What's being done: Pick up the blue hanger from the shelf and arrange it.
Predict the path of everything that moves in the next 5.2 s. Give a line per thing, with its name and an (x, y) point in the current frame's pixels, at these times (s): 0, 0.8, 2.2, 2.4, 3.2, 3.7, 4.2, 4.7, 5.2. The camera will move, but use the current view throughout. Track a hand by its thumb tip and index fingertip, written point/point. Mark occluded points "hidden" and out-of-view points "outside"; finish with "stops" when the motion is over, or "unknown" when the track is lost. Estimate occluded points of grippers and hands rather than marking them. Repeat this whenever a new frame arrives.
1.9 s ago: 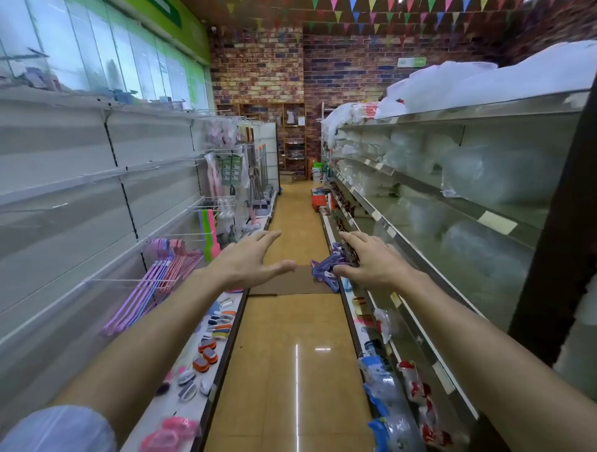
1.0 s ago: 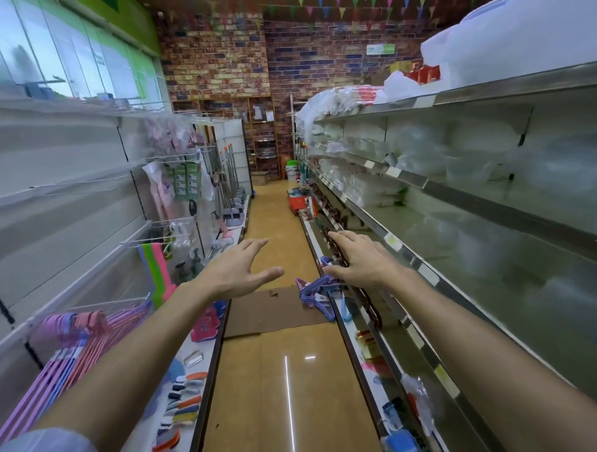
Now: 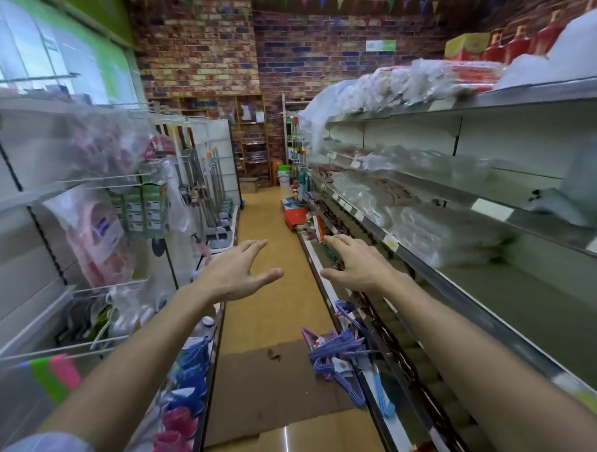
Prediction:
unlabelled bunch of blue hangers: (336, 347) (336, 347) (336, 347) (336, 347) (338, 349) (334, 348) (304, 345) (294, 350) (286, 357)
left hand: (285, 269)/(266, 236) (277, 218)/(267, 206) (304, 310)/(300, 300) (306, 320)/(303, 311) (323, 334)/(324, 332) (321, 329)/(319, 325) (304, 323)/(299, 324) (289, 326)/(288, 322) (281, 320)/(288, 327)
right hand: (318, 269)/(325, 232) (293, 219)/(298, 203) (321, 309)/(325, 300) (322, 321)/(326, 312) (346, 342)/(351, 343) (340, 338)/(338, 337) (319, 345)/(315, 342) (298, 352)/(298, 344) (282, 346)/(280, 349)

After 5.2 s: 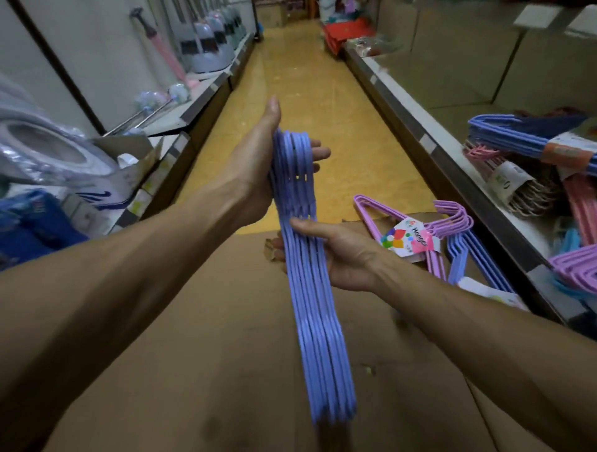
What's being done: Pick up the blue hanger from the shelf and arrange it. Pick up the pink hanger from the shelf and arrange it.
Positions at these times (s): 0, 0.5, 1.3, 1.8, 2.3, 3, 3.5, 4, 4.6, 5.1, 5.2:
unlabelled bunch of blue hangers: (306, 266) (257, 276) (139, 324) (132, 346) (145, 326) stops
labelled pack of blue hangers: (550, 144) (550, 144) (550, 144) (550, 144) (550, 144) (550, 144) (550, 144) outside outside (426, 104) (381, 116)
left hand: (282, 103)/(319, 149) (221, 122)/(242, 162) (73, 218)/(89, 234) (59, 251)/(74, 252) (77, 218)/(94, 222) (270, 92)/(283, 77) (526, 76)/(553, 58) outside (507, 152)/(520, 143) (379, 89)/(376, 118) (353, 69)/(334, 113)
right hand: (287, 226)/(277, 238) (220, 252)/(219, 249) (85, 312)/(92, 308) (54, 324)/(65, 326) (101, 314)/(110, 307) (290, 204)/(284, 199) (588, 196)/outside outside outside (465, 192)/(495, 152) (436, 210)/(461, 164)

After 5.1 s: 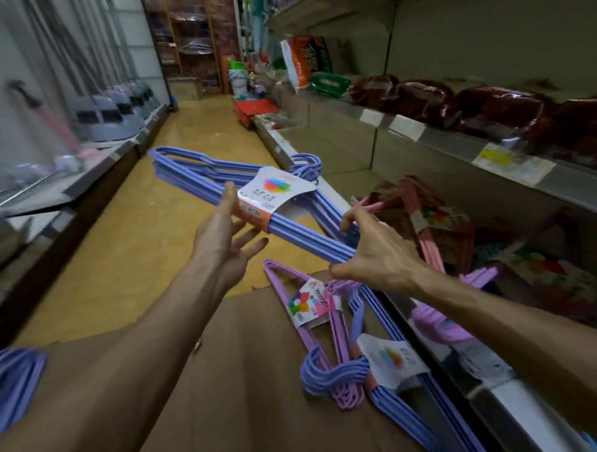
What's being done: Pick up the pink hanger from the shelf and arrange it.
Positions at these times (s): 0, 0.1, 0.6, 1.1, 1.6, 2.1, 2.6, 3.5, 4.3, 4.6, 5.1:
labelled pack of blue hangers: (271, 200) (237, 212) (130, 242) (126, 257) (132, 288) (60, 364) outside outside outside stops
left hand: (238, 183)/(247, 204) (207, 169)/(209, 199) (51, 203)/(84, 217) (49, 215)/(75, 219) (60, 206)/(68, 205) (98, 214)/(110, 228) outside outside outside (143, 268)/(159, 267) (273, 270)/(283, 269)
right hand: (325, 269)/(343, 231) (303, 290)/(318, 245) (176, 293)/(213, 259) (158, 302)/(157, 304) (165, 309)/(171, 307) (30, 388)/(78, 379) outside outside outside (138, 427)/(148, 408) (318, 395)/(316, 386)

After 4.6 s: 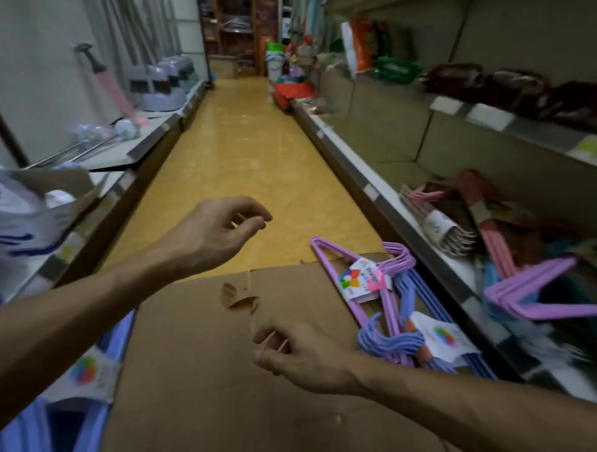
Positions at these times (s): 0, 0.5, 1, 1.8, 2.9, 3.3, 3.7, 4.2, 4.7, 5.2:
labelled pack of blue hangers: (438, 343) (438, 343) (446, 355) (443, 350) (334, 298) (202, 326) (106, 381) (76, 407) (92, 392) (92, 392)
left hand: (265, 216)/(276, 218) (365, 235)/(372, 236) (390, 307)/(372, 304) (415, 248)/(420, 251) (357, 210)/(343, 181) (212, 224)/(207, 204) (109, 281)/(111, 254) (63, 292)/(70, 290) (72, 250)/(84, 249) (226, 175)/(234, 172)
right hand: (253, 351)/(253, 340) (400, 351)/(395, 343) (452, 392)/(455, 374) (425, 365)/(435, 368) (306, 294)/(321, 306) (183, 360)/(176, 346) (85, 430)/(91, 401) outside/(66, 427) (89, 437)/(113, 414) (245, 341)/(244, 335)

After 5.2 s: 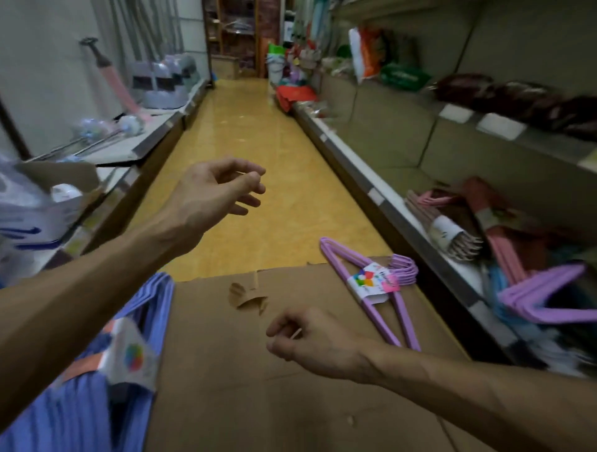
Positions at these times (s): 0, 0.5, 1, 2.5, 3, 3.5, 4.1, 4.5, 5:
pack of pink hangers: (550, 296) (550, 296) (567, 299) (372, 252) (265, 291) (243, 307) (200, 341) (164, 375) (159, 392)
left hand: (256, 174)/(263, 170) (453, 183)/(463, 176) (560, 275)/(532, 265) (368, 216)/(378, 225) (303, 224)/(296, 219) (238, 214)/(239, 210) (182, 207)/(179, 259) (128, 273)/(123, 273) (120, 298)/(104, 297)
right hand: (268, 339)/(266, 333) (442, 341)/(435, 337) outside/(582, 335) (410, 264)/(413, 264) (285, 289)/(293, 295) (224, 328)/(225, 324) (176, 390)/(164, 369) (126, 434)/(130, 409) (122, 446)/(130, 417)

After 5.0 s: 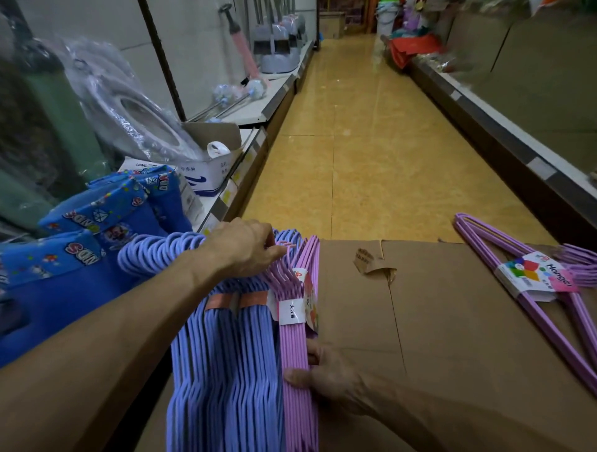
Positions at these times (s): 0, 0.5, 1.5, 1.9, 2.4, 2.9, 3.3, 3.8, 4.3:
pack of pink hangers: (538, 277) (538, 277) (545, 278) (550, 272) (533, 262) (444, 268) (412, 279) (398, 291) (355, 317)
left hand: (288, 246)/(269, 243) (333, 216)/(330, 219) (578, 240)/(588, 237) (567, 242)/(575, 242) (544, 227)/(551, 230) (501, 210)/(465, 211) (450, 201)/(425, 200) (444, 200)/(432, 196) (378, 199)/(332, 241)
right hand: (282, 374)/(282, 351) (339, 331)/(338, 331) (578, 336)/outside (596, 335)/(592, 328) (581, 304)/(579, 317) (516, 310)/(529, 310) (458, 320)/(461, 314) (410, 308)/(390, 299) (352, 333)/(346, 328)

